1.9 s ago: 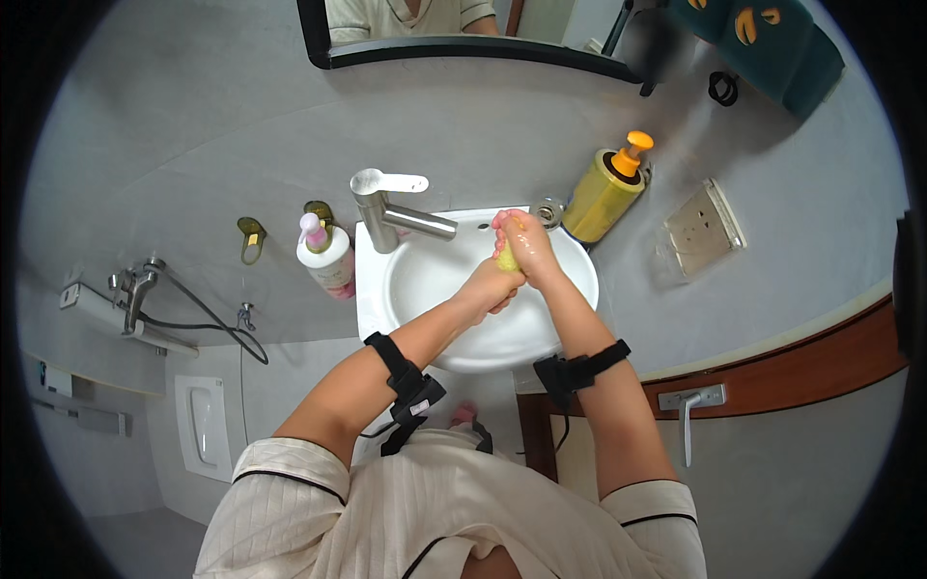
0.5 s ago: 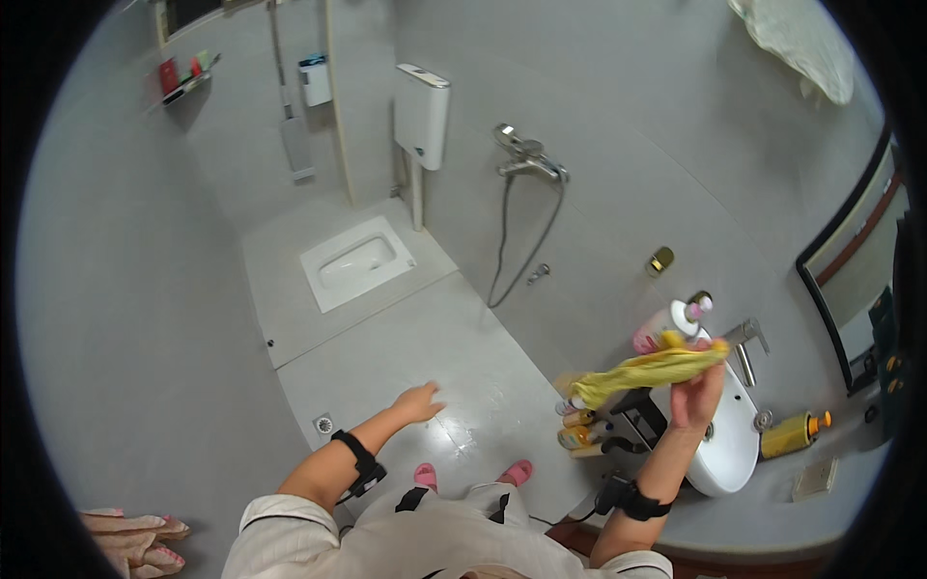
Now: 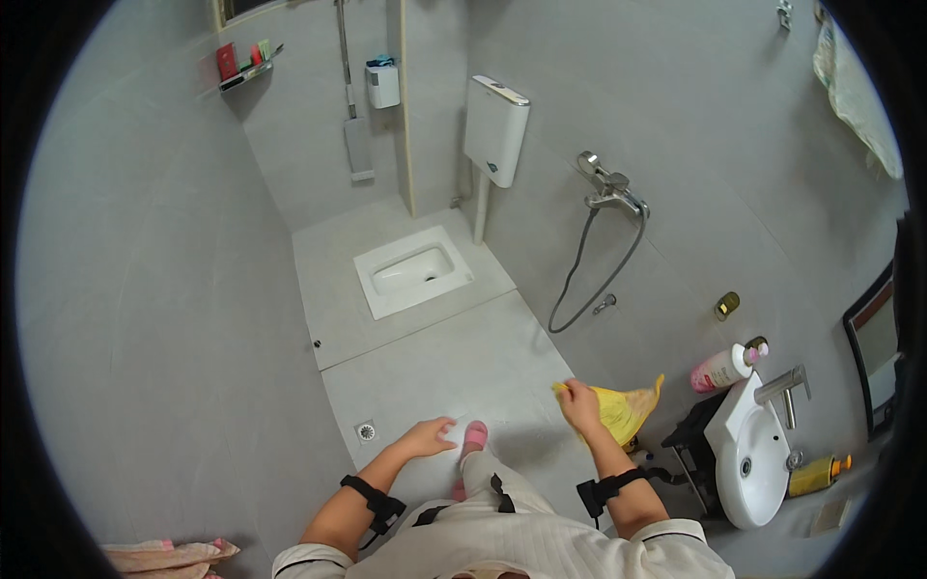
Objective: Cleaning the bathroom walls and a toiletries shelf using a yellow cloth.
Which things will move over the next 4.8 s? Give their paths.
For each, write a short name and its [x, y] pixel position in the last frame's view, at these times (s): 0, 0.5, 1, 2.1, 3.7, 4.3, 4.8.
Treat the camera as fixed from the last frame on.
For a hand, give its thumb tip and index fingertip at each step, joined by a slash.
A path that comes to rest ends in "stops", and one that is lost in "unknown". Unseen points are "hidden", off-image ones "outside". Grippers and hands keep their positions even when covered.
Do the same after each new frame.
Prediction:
yellow cloth: [620, 410] [436, 333] [398, 245] [300, 134] [285, 86] [336, 69] [338, 97]
tall red box: [226, 61] [226, 61] [226, 61] [226, 61] [268, 23] [310, 76] [307, 68]
left hand: [455, 443]/[452, 419] [439, 317]/[440, 307] [377, 267]/[378, 257] [246, 138]/[246, 142] [281, 33]/[263, 30] [320, 93]/[310, 80] [314, 83]/[305, 75]
right hand: [563, 386]/[565, 384] [483, 296]/[476, 292] [402, 215]/[402, 212] [333, 111]/[334, 109] [277, 91]/[277, 85] [322, 79]/[325, 75] [331, 93]/[324, 99]

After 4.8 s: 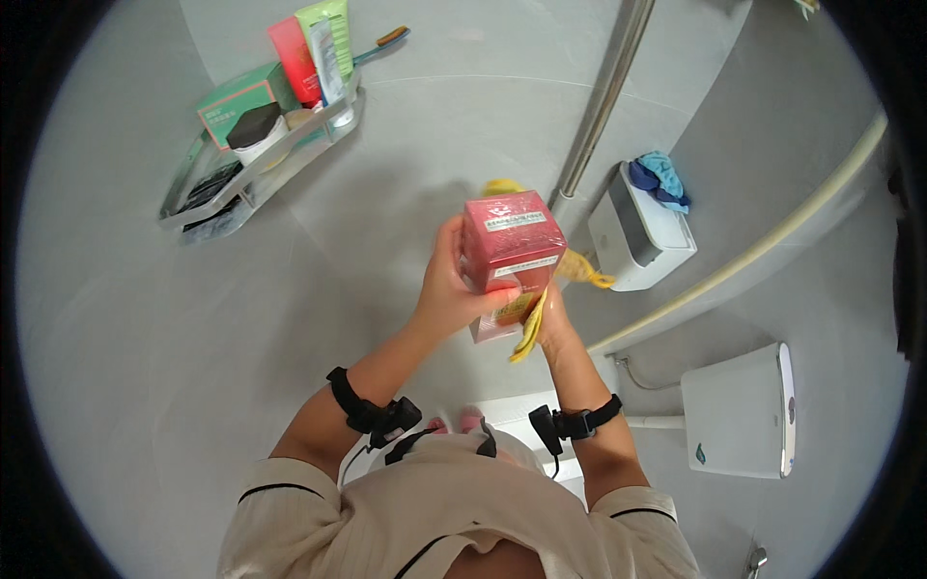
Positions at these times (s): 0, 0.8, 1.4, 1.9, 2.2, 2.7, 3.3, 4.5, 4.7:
yellow cloth: [550, 289] [542, 225] [526, 322] [542, 183] [478, 303] [479, 306] [474, 320] [212, 208] [284, 244]
tall red box: [510, 261] [441, 200] [506, 250] [478, 303] [381, 277] [150, 95] [180, 106] [187, 110] [187, 110]
left hand: [513, 290]/[476, 215] [455, 214]/[414, 201] [505, 251]/[449, 205] [467, 308]/[437, 216] [351, 263]/[333, 174] unknown
right hand: [534, 262]/[507, 260] [504, 248]/[512, 220] [577, 257]/[546, 238] [527, 208]/[483, 199] [433, 257]/[389, 267] [503, 258]/[468, 250] [484, 281]/[461, 277] [205, 247]/[191, 222] [278, 256]/[263, 226]

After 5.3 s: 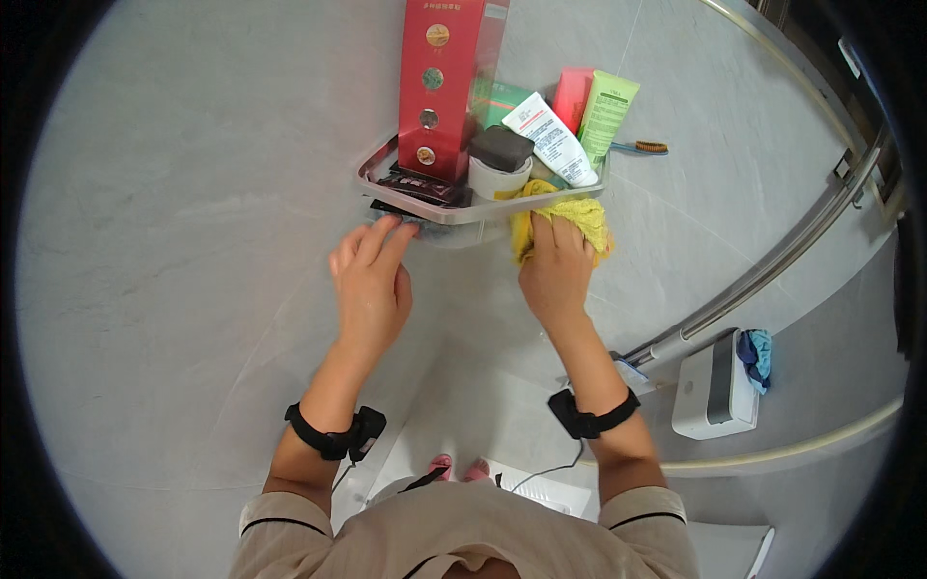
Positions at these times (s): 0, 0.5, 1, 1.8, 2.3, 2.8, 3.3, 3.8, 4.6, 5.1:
yellow cloth: [562, 219] [468, 264] [439, 233] [455, 293] [436, 282] [572, 227] [719, 206] [632, 307] [723, 400] [736, 389]
white tube: [550, 139] [550, 139] [550, 139] [550, 139] [550, 139] [551, 146] [584, 129] [566, 129] [594, 144] [594, 144]
left hand: [390, 264]/[412, 225] [375, 258]/[402, 213] [356, 272]/[372, 235] [426, 265]/[420, 204] [435, 255]/[417, 204] [521, 125]/[534, 85] [584, 85]/[604, 74] [564, 84]/[595, 65] [562, 121]/[635, 58] [745, 382]/[768, 361]
right hand: [536, 250]/[530, 222] [442, 304]/[432, 272] [421, 262]/[402, 236] [512, 231]/[471, 210] [487, 199]/[435, 186] [553, 212]/[562, 199] [665, 192]/[674, 180] [620, 307]/[625, 287] [719, 394]/[725, 381] [721, 375]/[723, 367]

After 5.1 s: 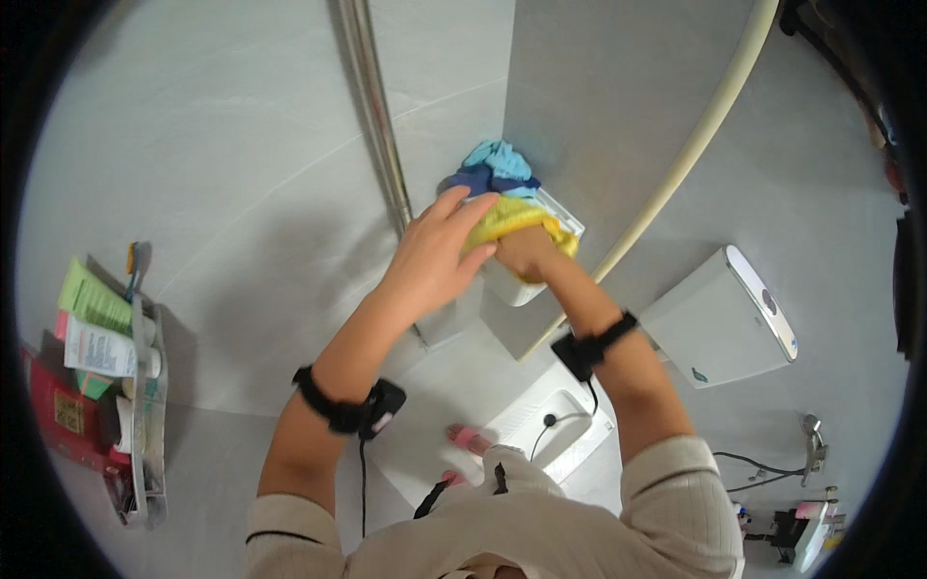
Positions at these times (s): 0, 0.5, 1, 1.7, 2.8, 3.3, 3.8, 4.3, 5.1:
yellow cloth: [519, 223] [564, 242] [507, 196] [562, 269] [609, 251] outside outside outside [95, 106]
light and dark blue cloth: [492, 169] [481, 214] [421, 318] [394, 304] [492, 172] stops
left hand: [482, 246]/[485, 193] [471, 223]/[477, 200] [409, 325]/[426, 290] [383, 315]/[397, 273] [505, 203]/[506, 176] [514, 221]/[521, 182] [469, 238]/[474, 200] [460, 236]/[466, 199] [369, 329]/[359, 294]
right hand: [486, 234]/[482, 222] [545, 250]/[543, 232] [480, 217]/[484, 208] [552, 277]/[542, 260] [617, 272]/[615, 255] outside outside outside [94, 81]/[99, 64]

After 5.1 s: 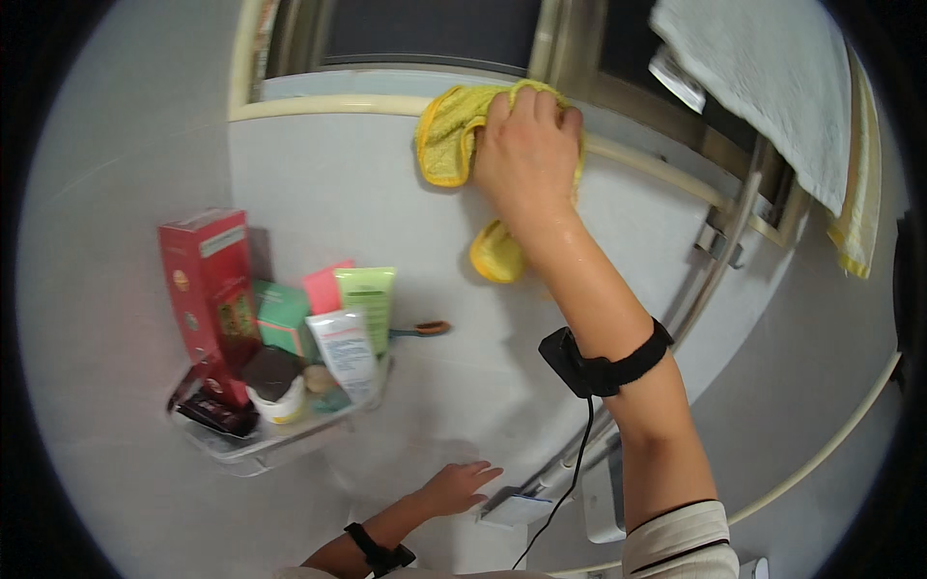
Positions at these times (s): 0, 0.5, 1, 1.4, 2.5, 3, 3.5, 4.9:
yellow cloth: [478, 145] [276, 149] [275, 47] [299, 146] [589, 225] [525, 282] [504, 428] [423, 438]
left hand: [483, 496]/[499, 468] [394, 506]/[402, 480] [367, 521]/[372, 497] [385, 530]/[390, 506] [412, 531]/[418, 508] [398, 526]/[404, 500] [436, 520]/[447, 490] [338, 557]/[332, 537]
right hand: [495, 122]/[509, 112] [266, 108]/[265, 100] [264, 30]/[270, 11] [313, 137]/[286, 110] [575, 215]/[605, 181] [528, 294]/[508, 253] [503, 436]/[504, 429] [412, 448]/[412, 445]

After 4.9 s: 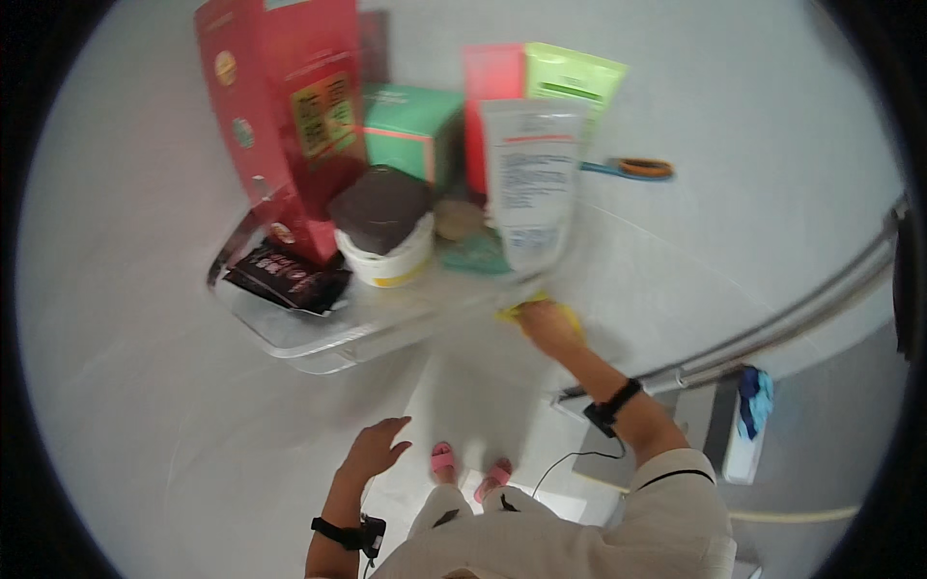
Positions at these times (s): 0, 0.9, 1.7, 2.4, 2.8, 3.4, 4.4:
yellow cloth: [540, 310] [585, 241] [194, 452] [297, 312] [216, 356] hidden hidden
left hand: [412, 441]/[411, 416] [384, 465]/[379, 437] outside unknown
right hand: [525, 320]/[526, 316] [575, 285]/[577, 280] [204, 453]/[192, 412] [265, 316]/[279, 285] [202, 390]/[200, 348] unknown

